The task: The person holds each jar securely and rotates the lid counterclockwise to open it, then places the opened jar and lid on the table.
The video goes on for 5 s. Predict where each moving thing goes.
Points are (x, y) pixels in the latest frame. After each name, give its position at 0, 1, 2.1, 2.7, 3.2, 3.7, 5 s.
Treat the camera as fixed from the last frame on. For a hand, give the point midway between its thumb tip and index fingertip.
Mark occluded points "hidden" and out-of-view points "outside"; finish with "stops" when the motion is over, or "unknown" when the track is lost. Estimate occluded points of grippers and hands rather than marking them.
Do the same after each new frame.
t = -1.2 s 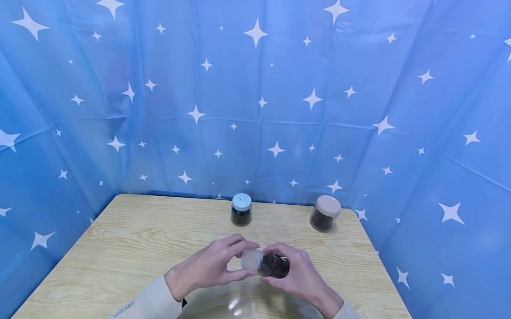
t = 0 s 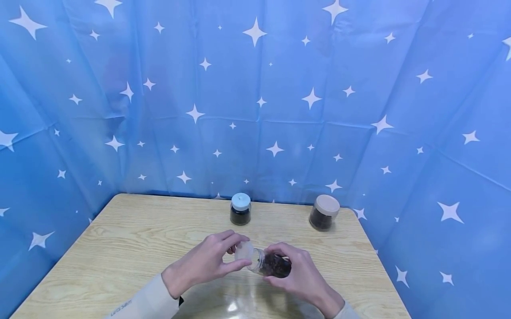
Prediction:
slim clear jar with dark contents: (271, 264) (273, 264) (276, 263) (278, 261) stops
small translucent lid: (244, 253) (227, 245) (197, 236) (185, 234) (177, 232) (173, 231) (171, 231)
left hand: (255, 254) (238, 244) (208, 235) (196, 233) (186, 232) (180, 231) (177, 231)
right hand: (269, 265) (274, 266) (277, 265) (279, 263) (281, 262) stops

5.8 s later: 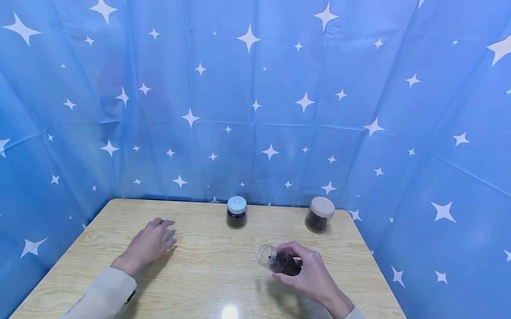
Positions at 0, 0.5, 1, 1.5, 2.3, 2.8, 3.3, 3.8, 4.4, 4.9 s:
slim clear jar with dark contents: (279, 261) (281, 259) (284, 257) (286, 253) (288, 248) (290, 245) (294, 241) (295, 239) stops
left hand: (180, 232) (190, 231) (196, 233) (203, 236) (210, 241) (216, 245) (221, 248) (226, 250) (236, 254) (242, 255)
right hand: (281, 263) (282, 262) (285, 259) (287, 257) (289, 249) (293, 246) (297, 242) (300, 238) stops

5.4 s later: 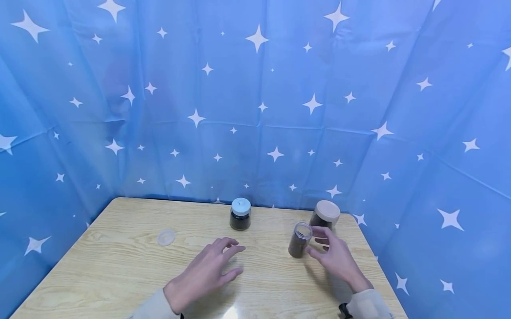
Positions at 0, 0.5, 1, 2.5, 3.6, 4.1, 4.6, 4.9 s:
wide jar with pinkish-beige lid: (324, 216) (324, 216) (324, 216) (325, 217) (326, 219) (329, 223) (331, 226) (334, 230)
left hand: (249, 259) (252, 260) (257, 261) (271, 267) (280, 271) (280, 271) (274, 271) (268, 269)
right hand: (316, 240) (328, 233) (338, 230) (335, 221) (331, 220) (334, 222) (336, 224) (339, 228)

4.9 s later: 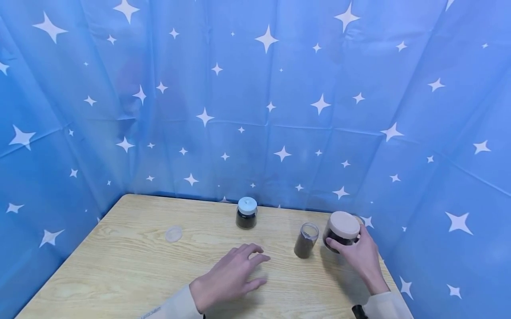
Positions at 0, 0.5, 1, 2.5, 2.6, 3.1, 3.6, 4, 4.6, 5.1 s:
wide jar with pinkish-beige lid: (341, 231) (341, 245) (322, 258) (280, 260) (279, 260) (272, 262) (268, 267) (266, 267) (270, 268) (271, 267)
left hand: (274, 268) (265, 262) (257, 260) (252, 254) (255, 253) (271, 261) (276, 269) (271, 270) stops
right hand: (346, 229) (344, 246) (323, 260) (282, 261) (281, 261) (277, 264) (273, 269) (270, 267) (274, 268) (275, 270)

